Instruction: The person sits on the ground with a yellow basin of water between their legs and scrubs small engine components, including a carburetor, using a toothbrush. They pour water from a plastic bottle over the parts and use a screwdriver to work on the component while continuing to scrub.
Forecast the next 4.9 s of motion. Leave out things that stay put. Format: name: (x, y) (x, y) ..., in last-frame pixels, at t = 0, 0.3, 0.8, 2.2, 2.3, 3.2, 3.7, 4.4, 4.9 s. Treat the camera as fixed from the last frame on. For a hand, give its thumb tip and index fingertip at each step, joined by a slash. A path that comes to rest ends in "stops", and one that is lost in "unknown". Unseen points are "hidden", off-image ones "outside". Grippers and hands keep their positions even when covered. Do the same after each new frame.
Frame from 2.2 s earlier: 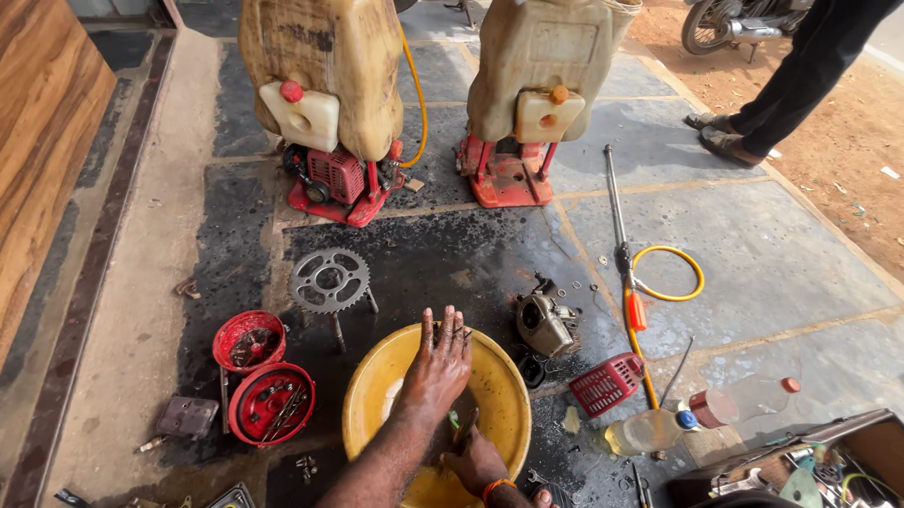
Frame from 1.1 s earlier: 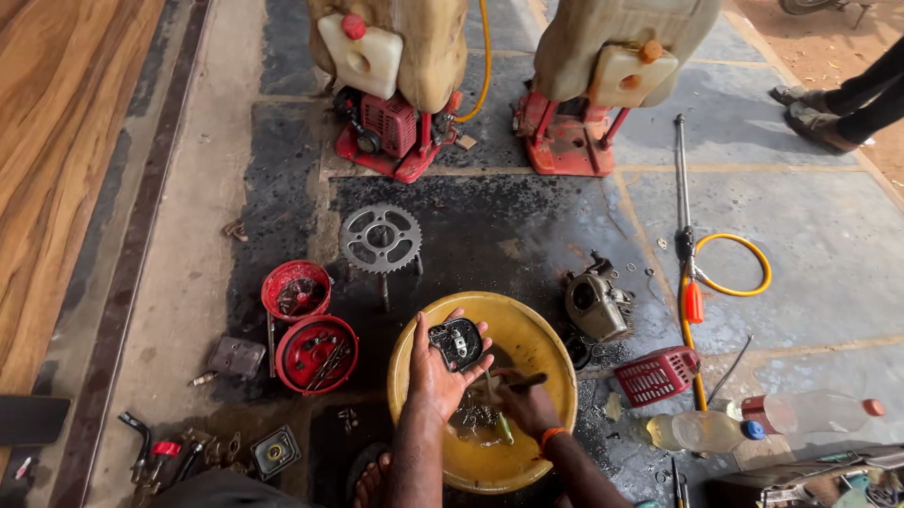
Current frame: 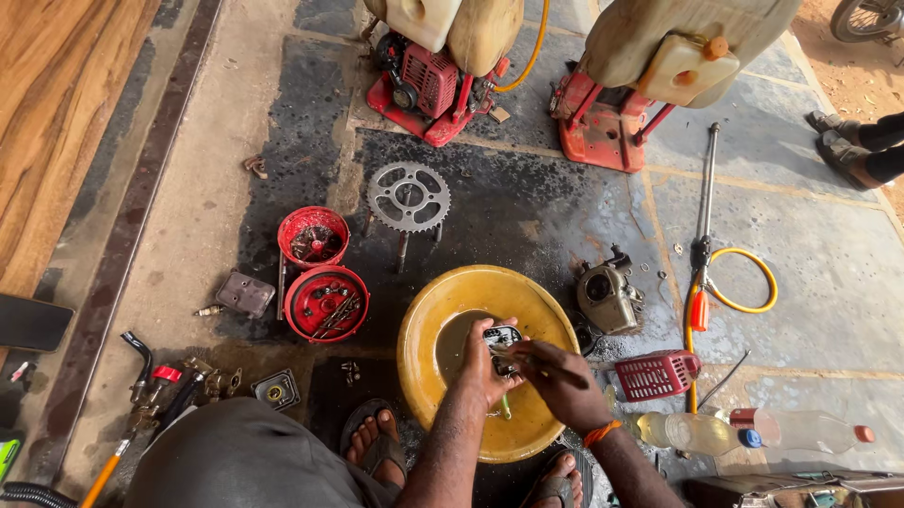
black plastic engine part: (503, 347) (513, 368) (507, 375) (501, 357) (498, 349) (486, 336) (498, 333) (505, 331) (522, 353)
dark-handled paintbrush: (544, 365) (547, 362) (538, 369) (525, 359) (535, 344) (516, 344) (545, 354) (536, 347) (546, 336)
left hand: (489, 306)/(521, 308) (505, 313)/(516, 340) (508, 314)/(527, 352) (491, 304)/(512, 319) (495, 306)/(510, 321) (480, 305)/(508, 307) (487, 300)/(518, 299) (492, 299)/(526, 297) (502, 310)/(527, 318)
right hand: (517, 364)/(510, 348) (523, 362)/(511, 346) (521, 368)/(510, 350) (522, 348)/(512, 334) (524, 348)/(516, 331) (507, 356)/(502, 337) (521, 351)/(517, 339) (528, 344)/(526, 332) (539, 340)/(536, 331)

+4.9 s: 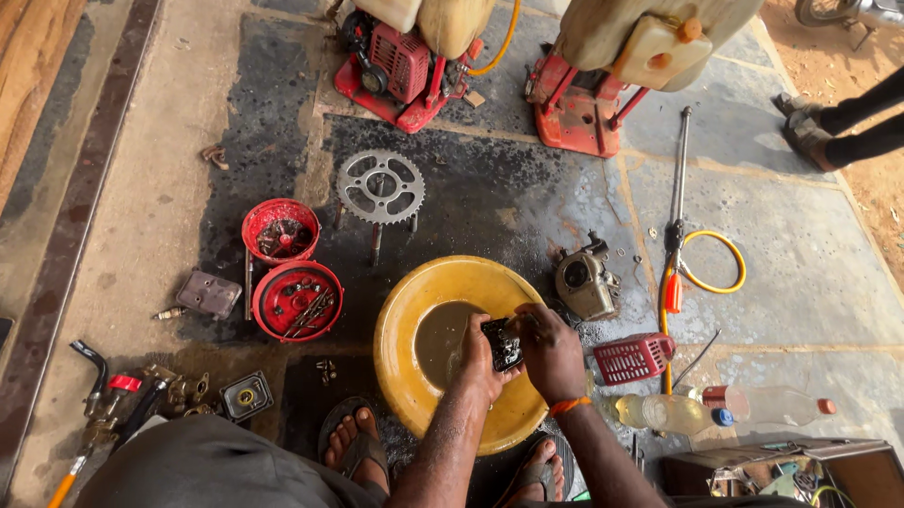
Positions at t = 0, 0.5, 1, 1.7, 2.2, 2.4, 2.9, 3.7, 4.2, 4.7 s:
black plastic engine part: (501, 343) (483, 317) (482, 328) (471, 318) (466, 319) (475, 329) (481, 346) (479, 356) (479, 350) (475, 345)
dark-handled paintbrush: (525, 326) (509, 365) (545, 340) (535, 346) (540, 333) (523, 345) (510, 351) (509, 352) (507, 347) (513, 340)
left hand: (480, 301)/(506, 308) (467, 288)/(506, 285) (453, 286)/(495, 296) (455, 295)/(485, 279) (454, 286)/(490, 285) (464, 277)/(500, 286) (474, 273)/(511, 297) (446, 288)/(500, 276) (479, 275)/(518, 302) (468, 277)/(496, 312)
right hand: (518, 330)/(515, 321) (495, 353)/(494, 336) (525, 331)/(527, 317) (516, 328)/(511, 323) (516, 324)/(508, 315) (501, 334)/(500, 319) (505, 349)/(499, 334) (496, 342)/(490, 327) (491, 348)/(484, 326) (490, 347)/(486, 336)

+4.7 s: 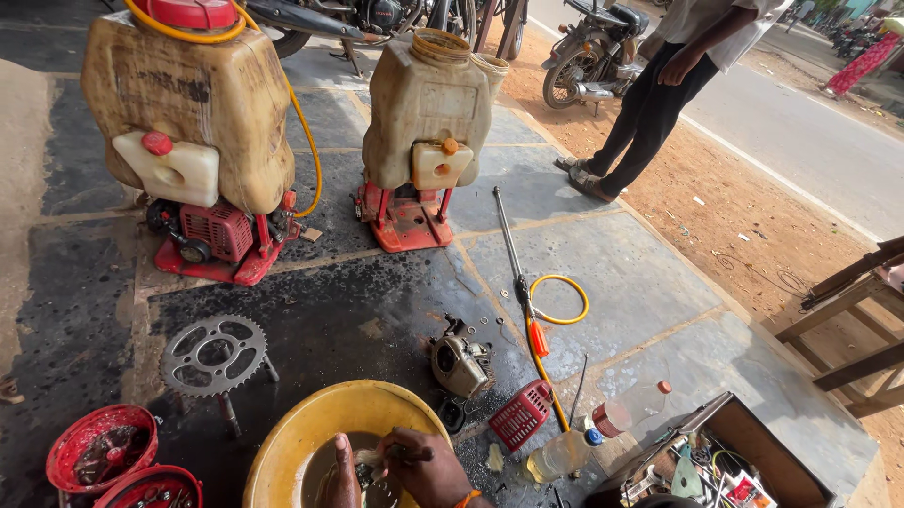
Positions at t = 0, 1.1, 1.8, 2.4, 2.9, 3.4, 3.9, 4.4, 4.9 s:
black plastic engine part: (366, 476) (366, 467) (330, 448) (376, 442) (388, 441) (408, 448) (403, 453) (406, 491) (417, 463)
dark-handled paintbrush: (398, 453) (408, 443) (423, 439) (411, 491) (436, 434) (462, 417) (454, 435) (436, 501) (442, 449)
left hand: (333, 409)/(381, 429) (328, 412)/(356, 414) (290, 419)/(341, 404) (344, 411)/(380, 397) (356, 403)/(395, 397) (369, 409)/(407, 411) (368, 412)/(408, 419) (379, 420)/(414, 442) (394, 412)/(418, 422)
right hand: (377, 472)/(371, 461) (397, 448)/(388, 435) (393, 438)/(386, 438) (404, 474)/(390, 452) (421, 441)/(413, 437) (434, 433)/(431, 421) (427, 442)/(425, 431) (408, 473)/(394, 456) (434, 445)/(427, 435)

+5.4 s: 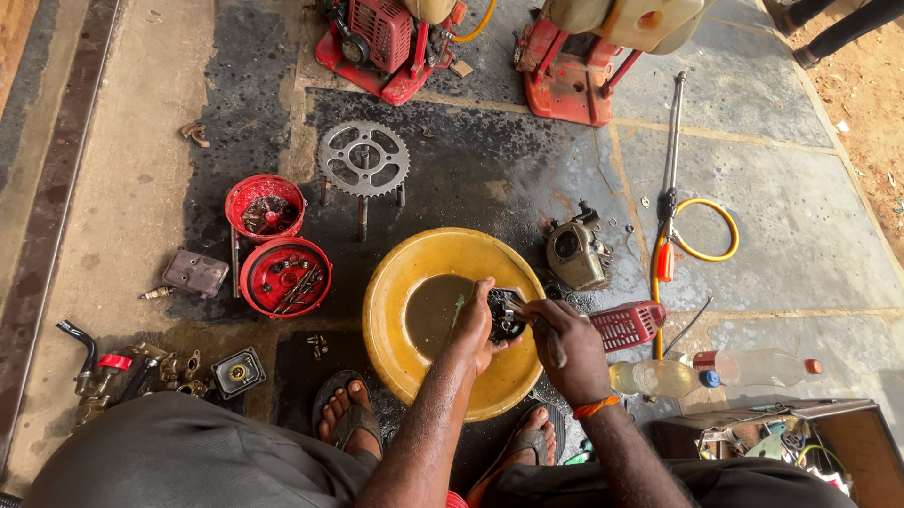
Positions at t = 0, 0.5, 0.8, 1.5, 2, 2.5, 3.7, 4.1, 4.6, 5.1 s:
black plastic engine part: (506, 313) (503, 302) (511, 300) (493, 298) (503, 298) (449, 289) (468, 295) (472, 293) (482, 308) (480, 301)
dark-handled paintbrush: (540, 327) (535, 339) (531, 344) (588, 314) (548, 324) (528, 317) (518, 336) (500, 364) (508, 324) (507, 323)
left hand: (491, 267)/(503, 283) (484, 256)/(503, 276) (490, 258)/(519, 273) (465, 256)/(491, 268) (475, 260)/(485, 270) (429, 250)/(460, 249) (461, 255)/(482, 253) (460, 259)/(482, 262) (477, 265)/(498, 262) (479, 259)/(501, 255)
right hand: (529, 324)/(524, 316) (523, 333)/(514, 321) (510, 339)/(502, 325) (548, 301)/(541, 293) (513, 314)/(528, 309) (508, 288)/(500, 299) (498, 331)/(484, 314) (492, 335)/(476, 319) (493, 324)/(484, 301) (496, 321)/(489, 301)

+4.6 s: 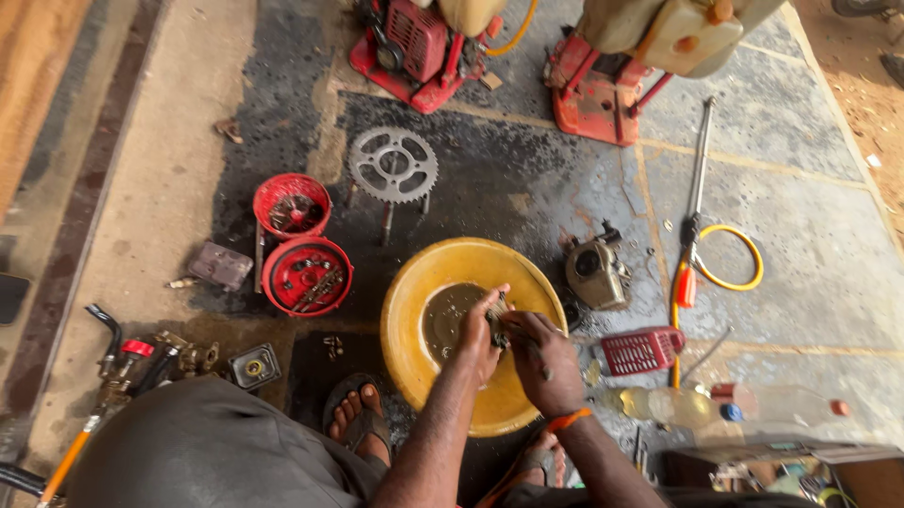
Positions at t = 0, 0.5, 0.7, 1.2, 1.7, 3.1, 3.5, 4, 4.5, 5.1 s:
black plastic engine part: (499, 322) (498, 315) (507, 321) (505, 314) (498, 309) (479, 302) (472, 310) (471, 320) (477, 328) (484, 338)
dark-handled paintbrush: (525, 340) (525, 340) (527, 349) (532, 359) (529, 372) (514, 361) (500, 359) (508, 355) (506, 370) (513, 354)
left hand: (497, 278)/(518, 276) (500, 273)/(521, 270) (505, 280)/(528, 288) (505, 280)/(523, 291) (495, 273)/(516, 279) (465, 264)/(494, 270) (455, 279)/(480, 288) (462, 292)/(485, 292) (458, 305)/(471, 304) (459, 297)/(481, 300)
right hand: (511, 339)/(502, 316) (514, 336)/(508, 316) (520, 333)/(512, 318) (512, 344)/(506, 328) (515, 352)/(506, 337) (505, 350)/(497, 333) (488, 354)/(490, 342) (503, 347)/(493, 328) (503, 350)/(495, 332) (509, 351)/(500, 333)

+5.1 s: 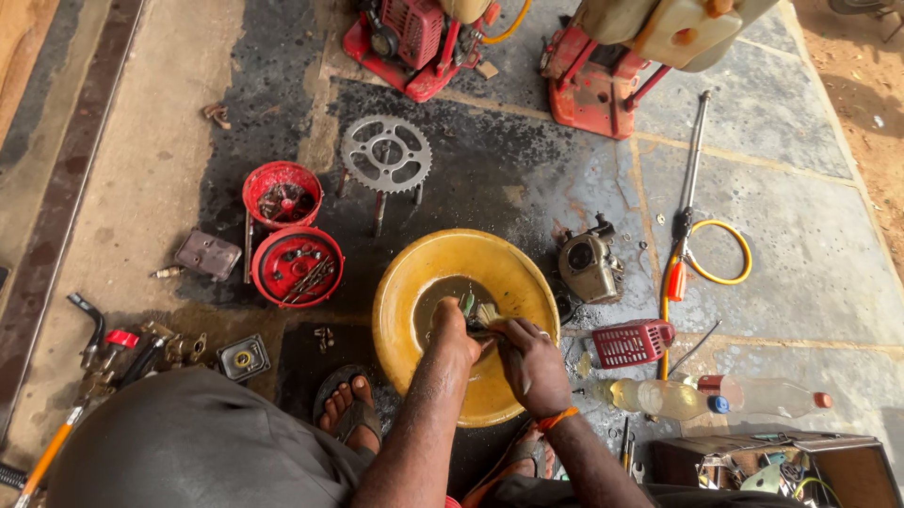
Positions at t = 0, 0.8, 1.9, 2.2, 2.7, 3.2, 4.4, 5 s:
black plastic engine part: (477, 330) (476, 326) (468, 289) (494, 314) (490, 319) (492, 318) (475, 308) (464, 315)
dark-handled paintbrush: (506, 346) (509, 341) (556, 315) (547, 326) (539, 333) (539, 335) (521, 344) (525, 323)
left hand: (452, 289)/(474, 292) (454, 281)/(471, 288) (458, 251)/(485, 251) (500, 270)/(523, 273) (499, 273)/(519, 276) (498, 263)/(518, 272) (470, 262)/(487, 271) (457, 270)/(477, 274)
right hand: (501, 343)/(493, 325) (498, 343)/(490, 325) (529, 308)/(522, 298) (521, 323)/(522, 306) (525, 332)/(517, 311) (532, 337)/(524, 318) (516, 337)/(509, 318) (507, 325)/(502, 305)

